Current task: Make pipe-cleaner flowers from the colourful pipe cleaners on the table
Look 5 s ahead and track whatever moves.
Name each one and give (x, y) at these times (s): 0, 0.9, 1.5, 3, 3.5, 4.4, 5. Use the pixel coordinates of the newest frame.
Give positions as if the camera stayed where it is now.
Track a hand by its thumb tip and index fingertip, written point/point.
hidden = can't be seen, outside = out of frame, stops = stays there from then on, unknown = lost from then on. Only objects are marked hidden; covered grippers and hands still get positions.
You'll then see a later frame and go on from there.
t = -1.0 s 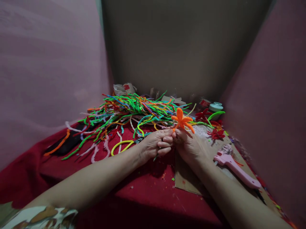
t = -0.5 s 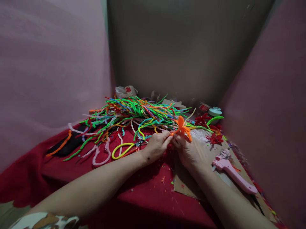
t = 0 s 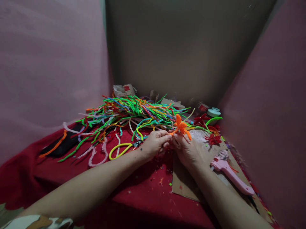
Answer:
left hand: (174, 137)/(170, 142) (170, 139)/(170, 144) (176, 135)/(174, 141) (174, 138)/(172, 143) (172, 140)/(172, 145) (171, 144)/(169, 147) (174, 138)/(171, 144)
right hand: (174, 136)/(175, 136) (173, 136)/(174, 137) (177, 136)/(175, 133) (176, 137)/(172, 144) (174, 138)/(173, 135) (174, 139)/(172, 137) (175, 139)/(171, 139)

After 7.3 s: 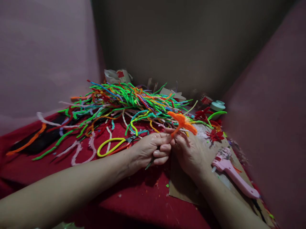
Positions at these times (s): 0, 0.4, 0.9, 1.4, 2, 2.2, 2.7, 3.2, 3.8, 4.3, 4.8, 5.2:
orange pipe-cleaner flower: (181, 123) (182, 125) (187, 129) (187, 131) (186, 126) (186, 127) (185, 127) (186, 126) (185, 123) (186, 126) (186, 125) (184, 123)
left hand: (173, 139)/(173, 143) (175, 139)/(176, 145) (177, 145)/(180, 141) (179, 144)/(176, 147) (175, 137)/(180, 138) (175, 140)/(178, 143) (173, 141)/(165, 149) (175, 136)/(168, 145) (174, 138)/(172, 144) (172, 140)/(170, 145) (173, 136)/(170, 143) (172, 137)/(172, 143)
right hand: (177, 136)/(170, 139) (177, 138)/(173, 138) (177, 142)/(172, 138) (179, 140)/(173, 139) (178, 140)/(173, 136) (178, 140)/(173, 134) (178, 137)/(175, 136) (180, 138)/(176, 140) (181, 137)/(177, 140) (177, 136)/(174, 136) stops

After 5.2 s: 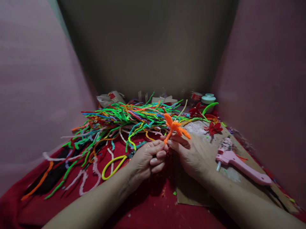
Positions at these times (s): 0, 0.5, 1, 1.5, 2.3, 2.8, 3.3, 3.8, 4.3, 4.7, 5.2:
left hand: (165, 144)/(166, 150) (168, 144)/(166, 152) (167, 143)/(165, 152) (167, 145)/(167, 152) (168, 144)/(163, 155) (167, 144)/(165, 151) (166, 145)/(166, 151) (166, 146)/(166, 150) (166, 143)/(168, 152) (167, 148)/(168, 152) (168, 144)/(166, 152)
right hand: (169, 143)/(167, 142) (170, 142)/(167, 141) (168, 142)/(164, 139) (170, 142)/(164, 141) (169, 141)/(167, 148) (171, 142)/(166, 147) (168, 146)/(166, 146) (169, 143)/(166, 145) (169, 142)/(169, 147) (170, 142)/(165, 146) (168, 144)/(163, 145)

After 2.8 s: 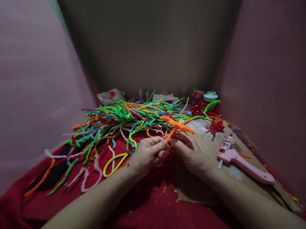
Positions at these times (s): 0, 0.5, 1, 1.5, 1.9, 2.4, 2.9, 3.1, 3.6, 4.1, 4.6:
right hand: (172, 140)/(167, 145) (169, 144)/(167, 144) (170, 141)/(167, 143) (170, 140)/(170, 145) (171, 139)/(166, 144) (169, 142)/(164, 143) (168, 142)/(162, 144) (169, 139)/(166, 143) (168, 142)/(164, 141) (170, 141)/(163, 138) (172, 141)/(167, 139)

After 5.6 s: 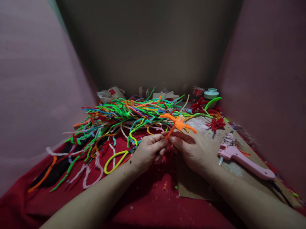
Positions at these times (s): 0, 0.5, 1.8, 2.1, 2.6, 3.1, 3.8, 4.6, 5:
orange pipe-cleaner flower: (177, 124) (180, 120) (184, 119) (181, 120) (182, 128) (181, 120) (182, 124) (179, 124) (178, 126)
left hand: (169, 139)/(167, 147) (166, 135)/(167, 145) (156, 129)/(157, 132) (175, 142)/(170, 133) (166, 139)/(168, 139) (175, 134)/(171, 139) (171, 141)/(173, 143) (169, 139)/(170, 142) (169, 142)/(170, 144)
right hand: (170, 140)/(167, 139) (176, 133)/(173, 135) (180, 131)/(181, 136) (178, 132)/(176, 137) (173, 135)/(167, 136) (174, 133)/(165, 132) (172, 135)/(164, 134) (172, 138)/(167, 135) (172, 140)/(167, 137)

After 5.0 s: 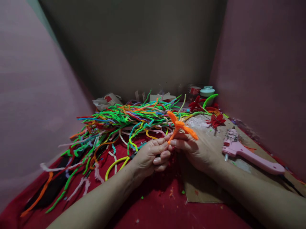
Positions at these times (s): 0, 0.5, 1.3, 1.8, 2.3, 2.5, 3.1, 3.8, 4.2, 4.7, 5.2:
left hand: (170, 144)/(172, 147) (172, 144)/(172, 150) (170, 141)/(169, 149) (170, 142)/(171, 148) (172, 144)/(171, 150) (170, 149)/(169, 150) (171, 142)/(166, 153) (174, 146)/(175, 152) (170, 147)/(169, 157) (169, 141)/(171, 149) (169, 144)/(171, 150)
right hand: (174, 141)/(168, 139) (174, 140)/(171, 139) (172, 141)/(176, 149) (174, 143)/(171, 144) (174, 140)/(173, 142) (172, 143)/(177, 148) (167, 140)/(176, 148) (173, 140)/(170, 140) (166, 146)/(176, 152) (172, 140)/(175, 150) (172, 142)/(172, 142)

